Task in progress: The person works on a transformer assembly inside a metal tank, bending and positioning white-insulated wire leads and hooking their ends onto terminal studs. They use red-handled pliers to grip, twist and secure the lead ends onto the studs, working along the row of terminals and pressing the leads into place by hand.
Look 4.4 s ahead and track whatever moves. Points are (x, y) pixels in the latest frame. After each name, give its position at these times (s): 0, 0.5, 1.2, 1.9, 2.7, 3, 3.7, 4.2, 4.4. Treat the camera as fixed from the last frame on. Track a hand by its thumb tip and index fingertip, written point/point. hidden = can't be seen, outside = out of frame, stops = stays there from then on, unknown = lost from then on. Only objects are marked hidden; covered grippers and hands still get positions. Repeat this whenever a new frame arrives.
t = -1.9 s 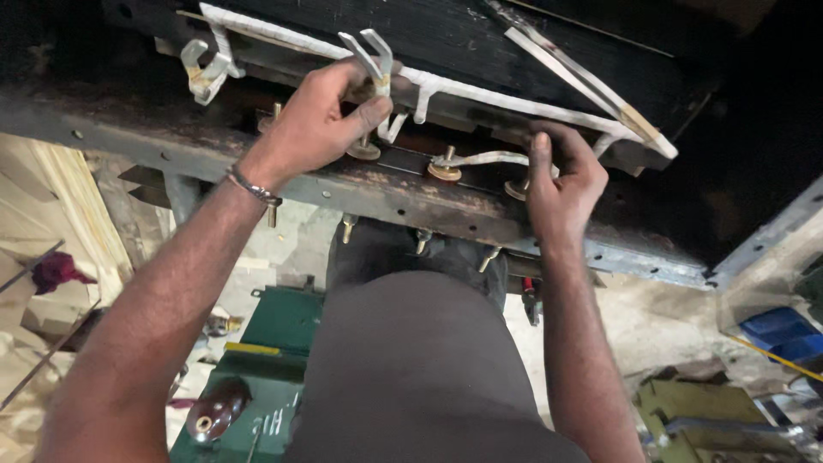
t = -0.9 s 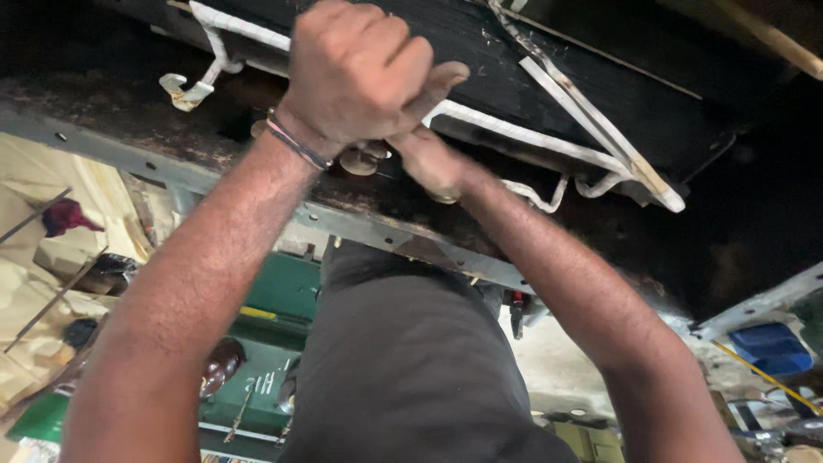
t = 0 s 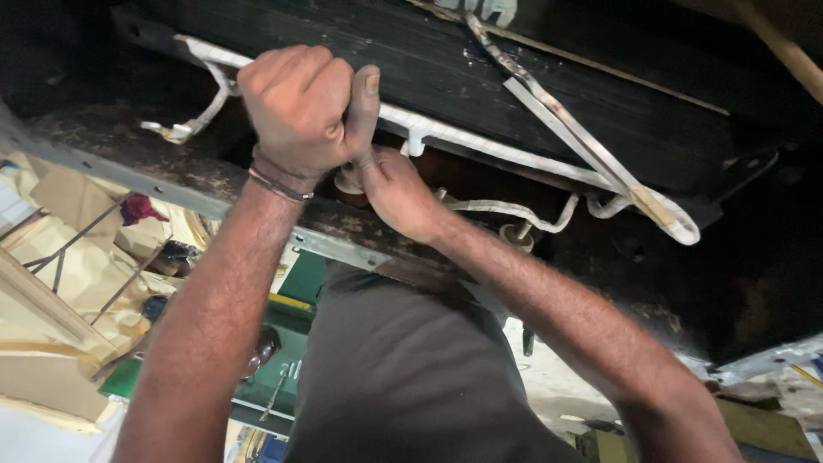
white-insulated lead with forked end: (350, 168) (351, 146) (349, 149) (348, 112) (303, 93) (304, 102) (279, 124) (297, 124) (288, 143)
left hand: (376, 62)/(332, 103) (285, 102)/(279, 86) (310, 165)/(274, 121) (338, 63)/(359, 81) (287, 37)/(295, 53) (307, 65)/(314, 69) (321, 133)/(333, 132) (317, 140)/(297, 94) (329, 150)/(242, 62)
right hand: (353, 142)/(367, 187) (363, 144)/(344, 167) (371, 178)/(371, 147) (348, 160)/(360, 152) (307, 130)/(320, 119) (329, 134)/(348, 113) (157, 68)/(181, 17) (240, 67)/(250, 59) (235, 74)/(255, 64)

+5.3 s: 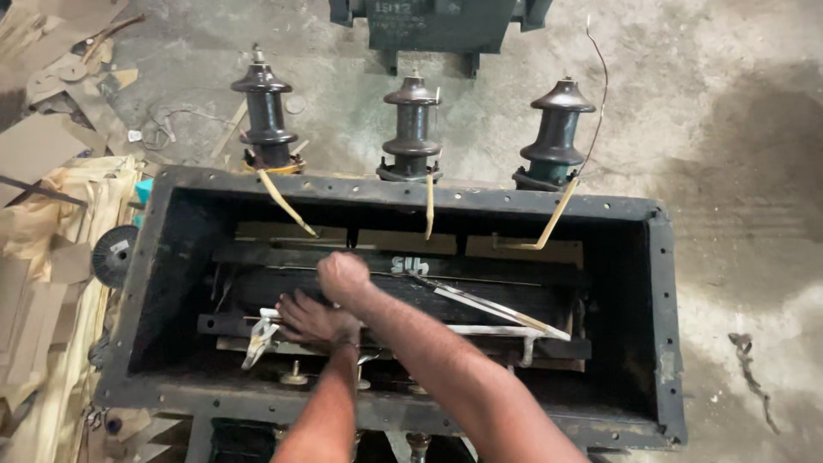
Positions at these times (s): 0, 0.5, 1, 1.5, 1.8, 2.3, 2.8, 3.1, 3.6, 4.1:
white-insulated lead with forked end: (334, 314) (337, 304) hidden hidden hidden (350, 351) (346, 359) (337, 367) (348, 382) hidden
left hand: (340, 285)/(292, 283) (349, 289)/(295, 286) (336, 299)/(300, 288) (350, 292)/(327, 279) (345, 288)/(306, 280) (359, 329)/(353, 302) (356, 346)/(363, 331) (360, 324)/(376, 326) (354, 339)/(365, 351) (354, 333)/(366, 344)
right hand: (319, 279)/(329, 278) (319, 273)/(326, 271) (323, 291)/(330, 293) (336, 307)/(343, 298) (328, 303)/(339, 297) (335, 303)/(341, 294) (341, 343)/(349, 329) (364, 354)/(371, 343) (373, 382)/(388, 364) (369, 381)/(392, 365)

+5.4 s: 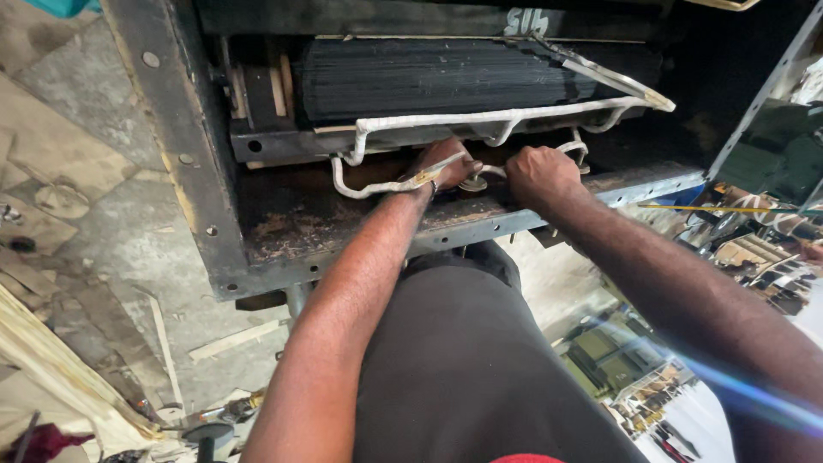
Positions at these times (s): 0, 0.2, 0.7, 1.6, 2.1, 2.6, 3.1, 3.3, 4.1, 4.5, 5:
white-insulated lead with forked end: (492, 170) (493, 168) (495, 165) (483, 163) (501, 151) (501, 146) (501, 141) (503, 147) (471, 144) (477, 141) (483, 140)
left hand: (486, 166)/(469, 172) (483, 169)/(468, 169) (477, 171)/(472, 169) (470, 174)/(473, 168) (508, 162)/(506, 151) (483, 161)/(487, 128) (491, 154)/(483, 148) (485, 155)/(472, 157) (459, 146)/(458, 152) (471, 134)/(460, 152) (477, 142)/(472, 144)
right hand: (521, 177)/(525, 180) (527, 175)/(531, 178) (524, 167)/(517, 163) (504, 157)/(495, 144) (504, 161)/(509, 148) (472, 142)/(474, 136) (560, 123)/(563, 105) (534, 148)/(537, 124) (500, 143)/(495, 133) (515, 140)/(503, 129) (520, 141)/(510, 125)

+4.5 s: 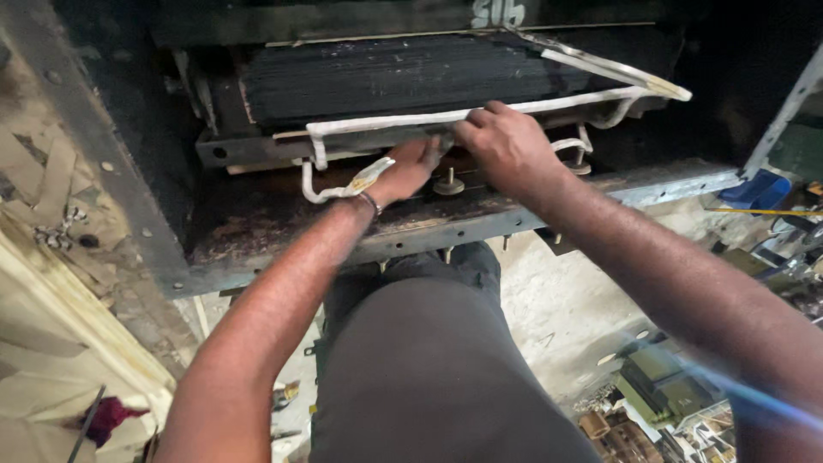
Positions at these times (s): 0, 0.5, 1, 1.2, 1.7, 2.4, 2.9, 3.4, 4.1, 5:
red-handled pliers: hidden hidden (606, 254) (595, 254) (574, 251) (631, 280) (446, 192) (383, 206) (401, 178) (413, 164)
white-insulated lead with forked end: (441, 145) (444, 144) (454, 144) (443, 156) (436, 160) (436, 160) (436, 160) (436, 160) (464, 153) (482, 155)
left hand: (442, 138)/(437, 156) (446, 146)/(447, 147) (460, 150)/(467, 141) (451, 146)/(458, 150) (410, 167)/(406, 151) (574, 307)/(584, 257) (424, 231)/(417, 221) (386, 242)/(371, 223) (411, 220)/(394, 203) (431, 203)/(418, 177)
right hand: (480, 142)/(465, 131) (482, 144)/(468, 128) (609, 243)/(619, 238) (598, 256)/(613, 254) (581, 259)/(611, 262) (680, 307)/(683, 302) (507, 201)/(497, 185) (510, 118)/(516, 88) (491, 139)/(482, 126) (512, 147)/(505, 134)

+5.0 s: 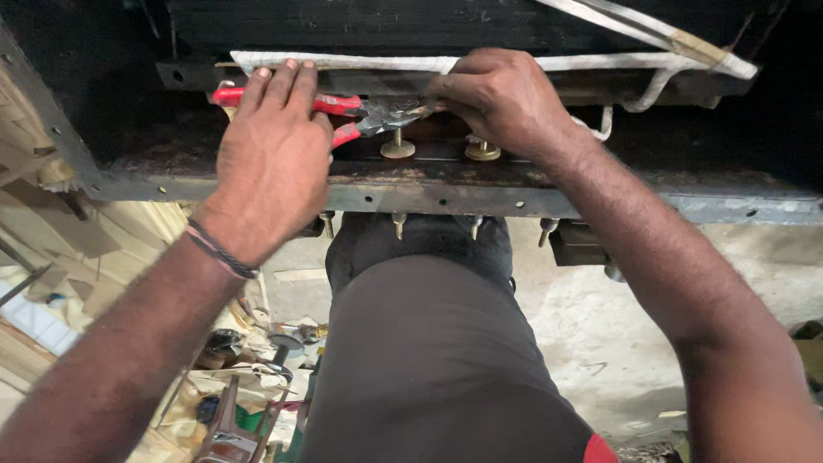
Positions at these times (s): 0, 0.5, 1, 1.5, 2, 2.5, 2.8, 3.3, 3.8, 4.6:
red-handled pliers: (350, 116) (353, 122) (344, 121) (351, 112) (363, 102) (361, 96) (358, 102) (363, 97) (359, 105) (373, 114)
white-insulated lead with forked end: (414, 113) (410, 122) (401, 117) (395, 120) (396, 122) (395, 119) (390, 124) (392, 122) (396, 119) (415, 120)
left hand: (319, 156)/(309, 123) (304, 161)/(319, 136) (313, 173)/(325, 135) (310, 154)/(325, 117) (310, 137)/(324, 105) (306, 120)/(293, 64) (300, 138)/(286, 76) (299, 124)/(298, 66) (289, 134)/(281, 82) (318, 151)/(304, 97)
right hand: (446, 107)/(432, 88) (446, 111)/(434, 95) (444, 132)/(447, 107) (337, 114)/(305, 107) (349, 102)/(325, 92) (357, 67)/(323, 75) (349, 67)/(311, 88) (348, 49)/(325, 72) (324, 65)/(315, 77) (347, 94)/(322, 112)

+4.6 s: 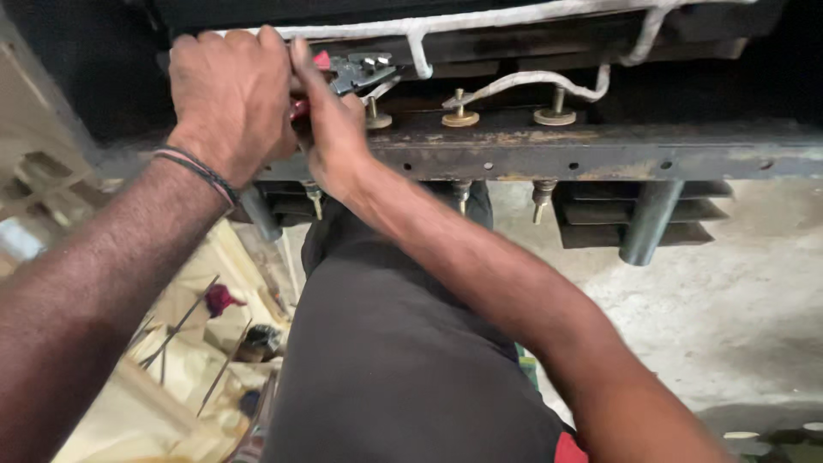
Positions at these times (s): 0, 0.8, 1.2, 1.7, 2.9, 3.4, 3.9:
red-handled pliers: (332, 77) (294, 56) (283, 82) (220, 92) (217, 80) outside (329, 7)
white-insulated lead with forked end: (382, 85) hidden hidden hidden outside outside (305, 16)
left hand: (277, 117)/(256, 60) (197, 99)/(104, 29) (208, 24)/(219, 15) (161, 50)/(202, 36) outside/(210, 49) outside (308, 34)/(285, 56)
right hand: (298, 55)/(283, 79) (292, 74)/(279, 27) (278, 92)/(262, 17) (258, 110)/outside (250, 83)/(259, 61) (294, 80)/(305, 67) (307, 94)/(320, 83)

